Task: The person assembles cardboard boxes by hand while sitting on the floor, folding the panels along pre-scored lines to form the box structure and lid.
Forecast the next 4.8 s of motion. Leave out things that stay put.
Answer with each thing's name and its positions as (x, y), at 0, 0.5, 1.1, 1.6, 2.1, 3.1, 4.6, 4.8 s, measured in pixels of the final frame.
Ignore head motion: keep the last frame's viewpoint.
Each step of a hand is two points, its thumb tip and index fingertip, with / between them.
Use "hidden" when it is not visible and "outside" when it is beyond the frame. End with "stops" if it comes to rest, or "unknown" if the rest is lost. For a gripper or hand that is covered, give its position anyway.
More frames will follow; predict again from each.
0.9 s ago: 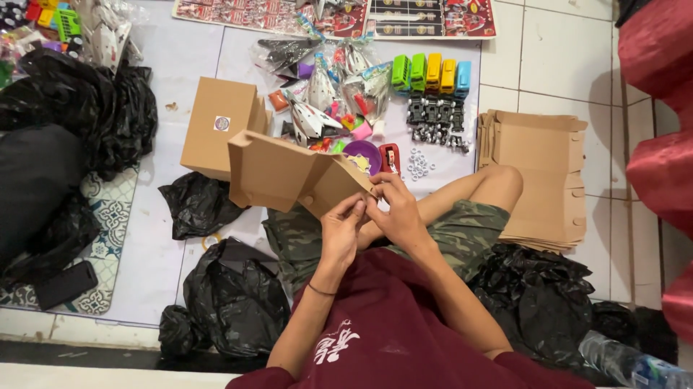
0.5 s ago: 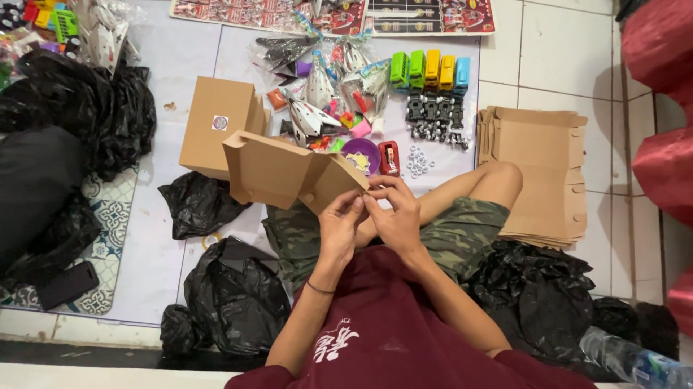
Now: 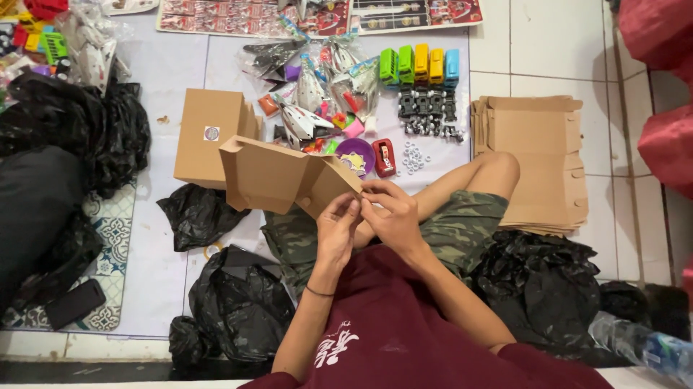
partly folded brown cardboard box: (290, 179) (290, 182) (295, 181) (301, 184) (305, 183) (319, 205) (323, 213) (327, 214)
left hand: (356, 200)/(353, 192) (361, 197)/(359, 191) (364, 193)/(363, 184) (320, 173)/(324, 171) (320, 166)/(319, 162) (370, 192)/(342, 183) (351, 194)/(343, 181) (351, 188)/(343, 173)
right hand: (363, 197)/(360, 194) (359, 207)/(362, 190) (360, 205)/(364, 197) (370, 207)/(372, 206) (382, 211)/(388, 209) (372, 178)/(375, 178) (367, 182)/(371, 181) (365, 186)/(369, 185)

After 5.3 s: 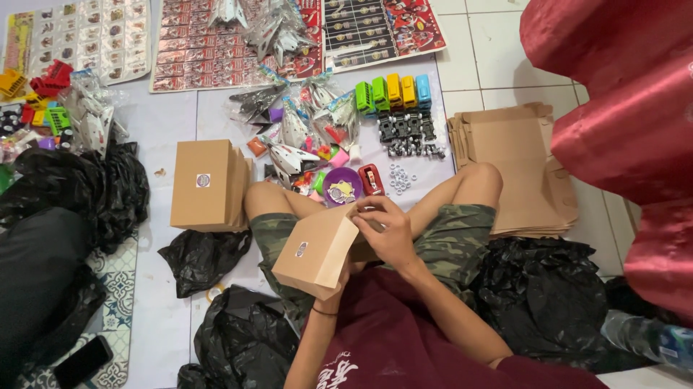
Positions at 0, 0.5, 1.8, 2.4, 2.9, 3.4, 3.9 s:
partly folded brown cardboard box: (322, 249) (319, 250) (314, 222) (315, 201) (309, 193) (323, 212) (324, 209)
left hand: (333, 222)/(324, 205) (307, 244)/(298, 226) (359, 228)/(346, 197) (345, 226)/(332, 200) (276, 215)/(287, 200) (261, 214)/(282, 206) (341, 205)/(350, 205)
right hand: (351, 217)/(354, 217) (352, 217)/(352, 214) (361, 213)/(372, 199) (350, 209)/(359, 163) (358, 185)/(361, 171) (367, 225)/(379, 202) (361, 238)/(377, 205)

